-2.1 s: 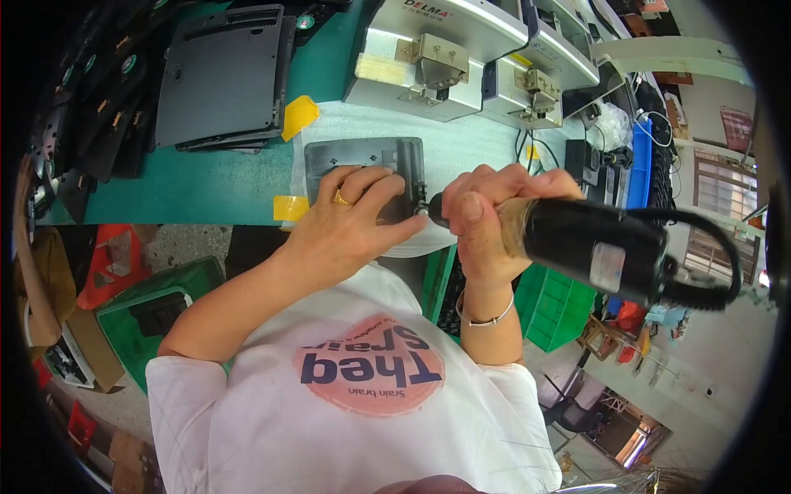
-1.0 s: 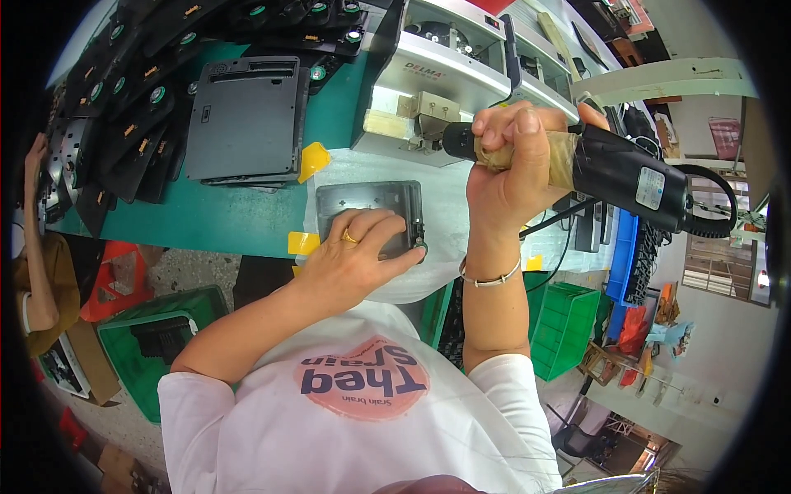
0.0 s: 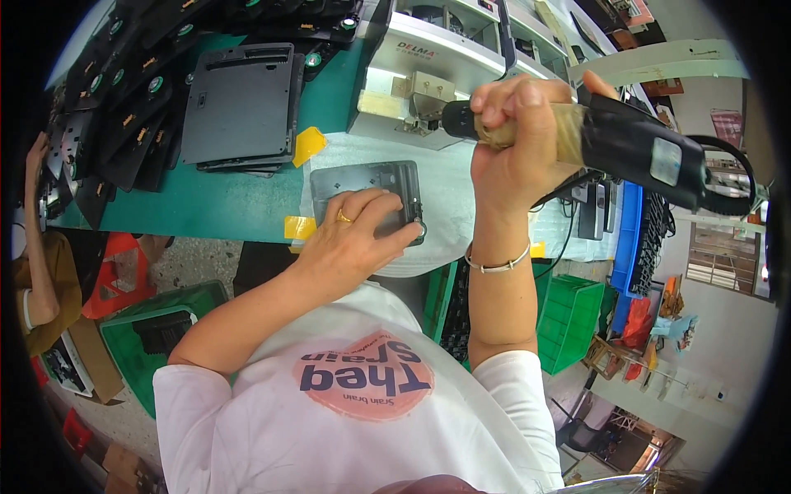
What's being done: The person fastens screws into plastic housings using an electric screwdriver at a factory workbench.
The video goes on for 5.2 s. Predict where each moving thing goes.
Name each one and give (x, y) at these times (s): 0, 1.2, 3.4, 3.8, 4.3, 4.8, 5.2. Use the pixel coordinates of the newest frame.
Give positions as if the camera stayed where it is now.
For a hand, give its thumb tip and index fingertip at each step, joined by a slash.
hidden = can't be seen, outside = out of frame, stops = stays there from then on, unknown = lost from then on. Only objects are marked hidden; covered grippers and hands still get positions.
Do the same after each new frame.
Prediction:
black electric screwdriver with taped grip: (578, 136) (545, 243) (622, 164) (619, 161) (618, 163) (512, 241) (494, 233)
left hand: (392, 256)/(413, 232) (389, 250)/(410, 234) (386, 256)/(411, 235) (386, 257)/(410, 236) (377, 261)/(391, 228) (355, 263)/(369, 245) (353, 259)/(369, 246)
right hand: (534, 89)/(593, 73) (498, 227)/(545, 183) (605, 118)/(642, 127) (597, 117)/(632, 120) (592, 129)/(621, 113) (443, 230)/(496, 185) (421, 229)/(468, 180)

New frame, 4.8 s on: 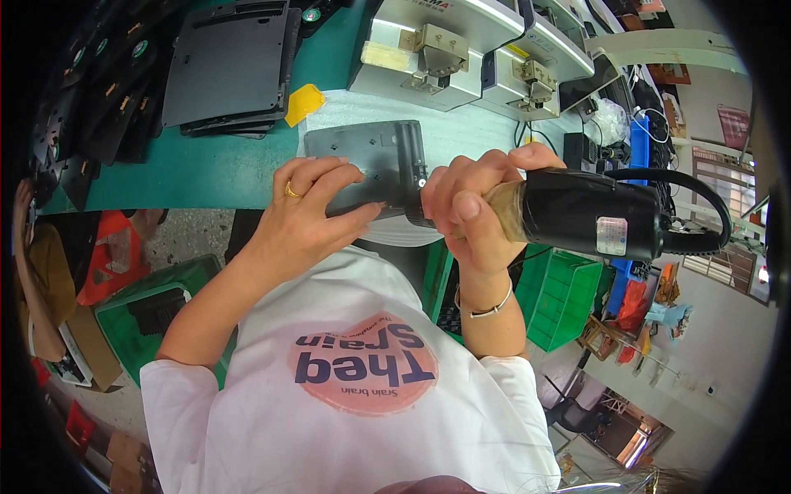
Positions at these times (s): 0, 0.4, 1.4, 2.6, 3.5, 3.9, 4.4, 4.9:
black electric screwdriver with taped grip: (534, 210) (514, 200) (484, 224) (633, 105) (492, 214) (476, 207) (464, 223) (584, 225)
left hand: (355, 231)/(370, 212) (352, 228)/(371, 213) (355, 231)/(372, 207) (351, 233)/(368, 204) (367, 223)/(377, 159) (369, 225)/(379, 158) (369, 226)/(383, 161) (330, 220)/(345, 200)
right hand: (457, 194)/(517, 148) (431, 193)/(486, 141) (395, 202)/(456, 171) (590, 75)/(626, 64) (418, 201)/(482, 152) (392, 198)/(464, 143) (381, 195)/(455, 166) (596, 209)/(621, 189)

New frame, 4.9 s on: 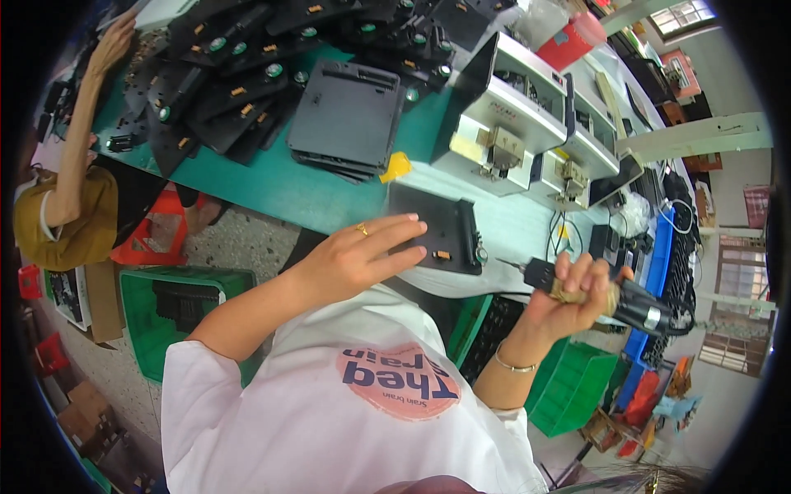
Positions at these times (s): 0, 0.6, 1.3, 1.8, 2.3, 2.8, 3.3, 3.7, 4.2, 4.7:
black electric screwdriver with taped grip: (593, 294) (586, 284) (576, 281) (568, 273) (590, 282) (615, 205) (603, 180) (601, 152) (606, 191) (591, 126)
dark gray plastic housing: (433, 230) (317, 42) (341, 108) (344, 112) stops
dark gray plastic housing: hidden outside outside outside outside outside (411, 232) (435, 225) stops
left hand: (396, 262)/(415, 248) (247, 54)/(251, 48) (349, 144)/(365, 122) (389, 179)/(375, 141) (229, 25)/outside (216, 15)/outside (360, 301)/(390, 177) (405, 268)/(432, 201) (421, 271)/(448, 224) (418, 265)/(442, 231)
right hand: (603, 280)/(626, 266) (578, 266)/(608, 247) (563, 259)/(593, 240) (553, 250)/(583, 233) (584, 264)/(608, 244) (589, 168)/(633, 155) (569, 147)/(614, 130) (553, 124)/(592, 104) (568, 150)/(616, 141) (533, 105)/(564, 87)

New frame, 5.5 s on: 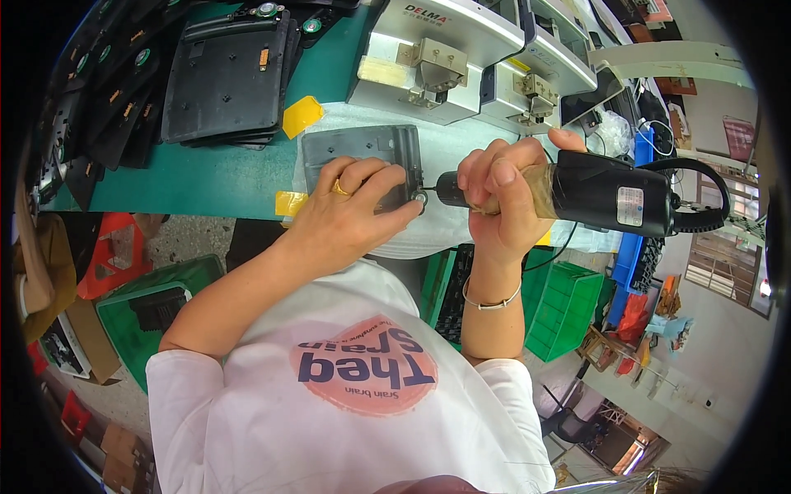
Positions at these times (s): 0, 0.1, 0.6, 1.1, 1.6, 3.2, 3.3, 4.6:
black electric screwdriver with taped grip: (554, 191) (552, 190) (566, 205) (574, 247) (567, 251) (532, 201) (536, 194) (588, 118)
left hand: (390, 229)/(414, 210) (388, 229)/(412, 209) (392, 226)/(412, 210) (410, 221)/(404, 207) (397, 221)/(404, 206) (393, 222)/(416, 209) (393, 222)/(416, 209) (386, 221)/(414, 205)
right hand: (503, 165)/(556, 120) (501, 164)/(554, 119) (535, 175)/(596, 138) (546, 242)/(628, 193) (533, 244)/(610, 190) (454, 170)/(522, 144) (453, 168)/(520, 138) (526, 62)/(608, 53)

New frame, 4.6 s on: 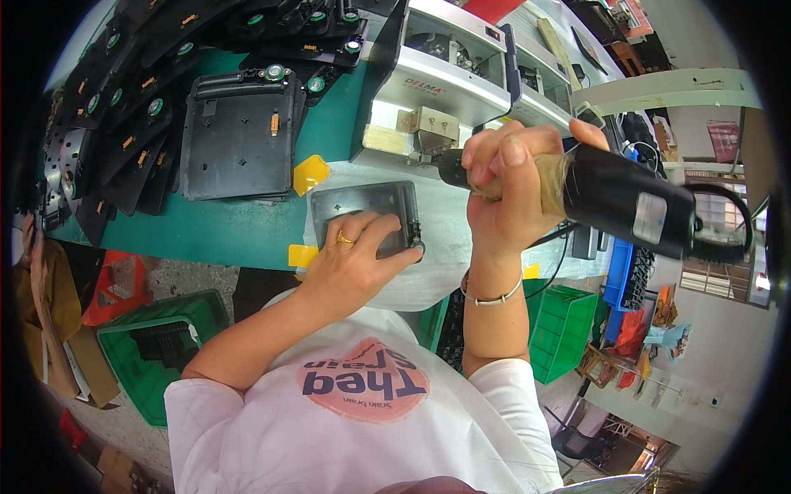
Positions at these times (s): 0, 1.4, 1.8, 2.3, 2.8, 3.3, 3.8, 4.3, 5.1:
black electric screwdriver with taped grip: (564, 185) (544, 273) (535, 274) (523, 279) (519, 292) (619, 227) (616, 196) (614, 208) (573, 254)
right hand: (512, 140)/(585, 120) (504, 256)/(552, 212) (487, 253)/(541, 221) (464, 263)/(526, 224) (458, 260)/(516, 249) (609, 188)/(644, 191) (600, 155)/(633, 157) (595, 167)/(628, 165) (544, 233)/(579, 216)

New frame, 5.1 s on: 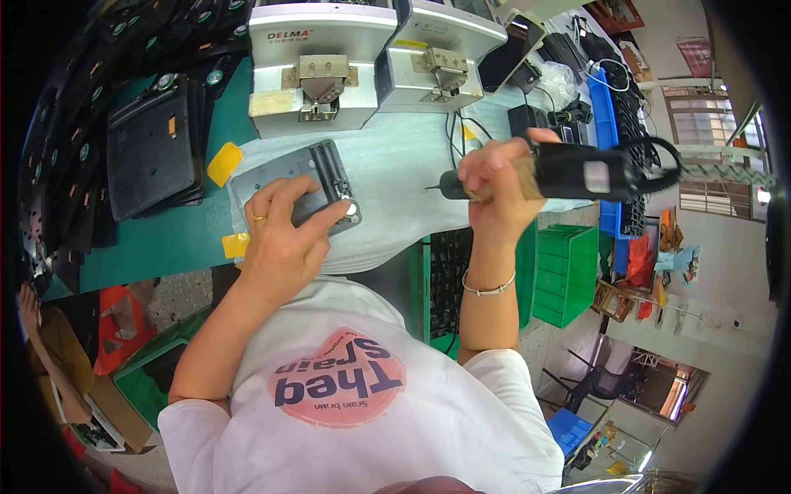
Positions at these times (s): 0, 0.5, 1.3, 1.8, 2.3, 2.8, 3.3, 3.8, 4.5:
black electric screwdriver with taped grip: (536, 174) (520, 214) (471, 221) (459, 231) (426, 211) (413, 205) (382, 210) (387, 227) (586, 123)
left hand: (312, 234)/(344, 208) (356, 237)/(350, 218) (333, 242)/(326, 232) (331, 246)/(326, 235) (310, 245)/(311, 236) unknown
right hand: (492, 155)/(533, 128) (500, 195)/(555, 132) (417, 211)/(493, 135) (407, 223)/(467, 139) (352, 205)/(412, 142) (338, 205)/(392, 135) (301, 216)/(337, 167) (300, 234)/(348, 176) (558, 74)/(607, 77)

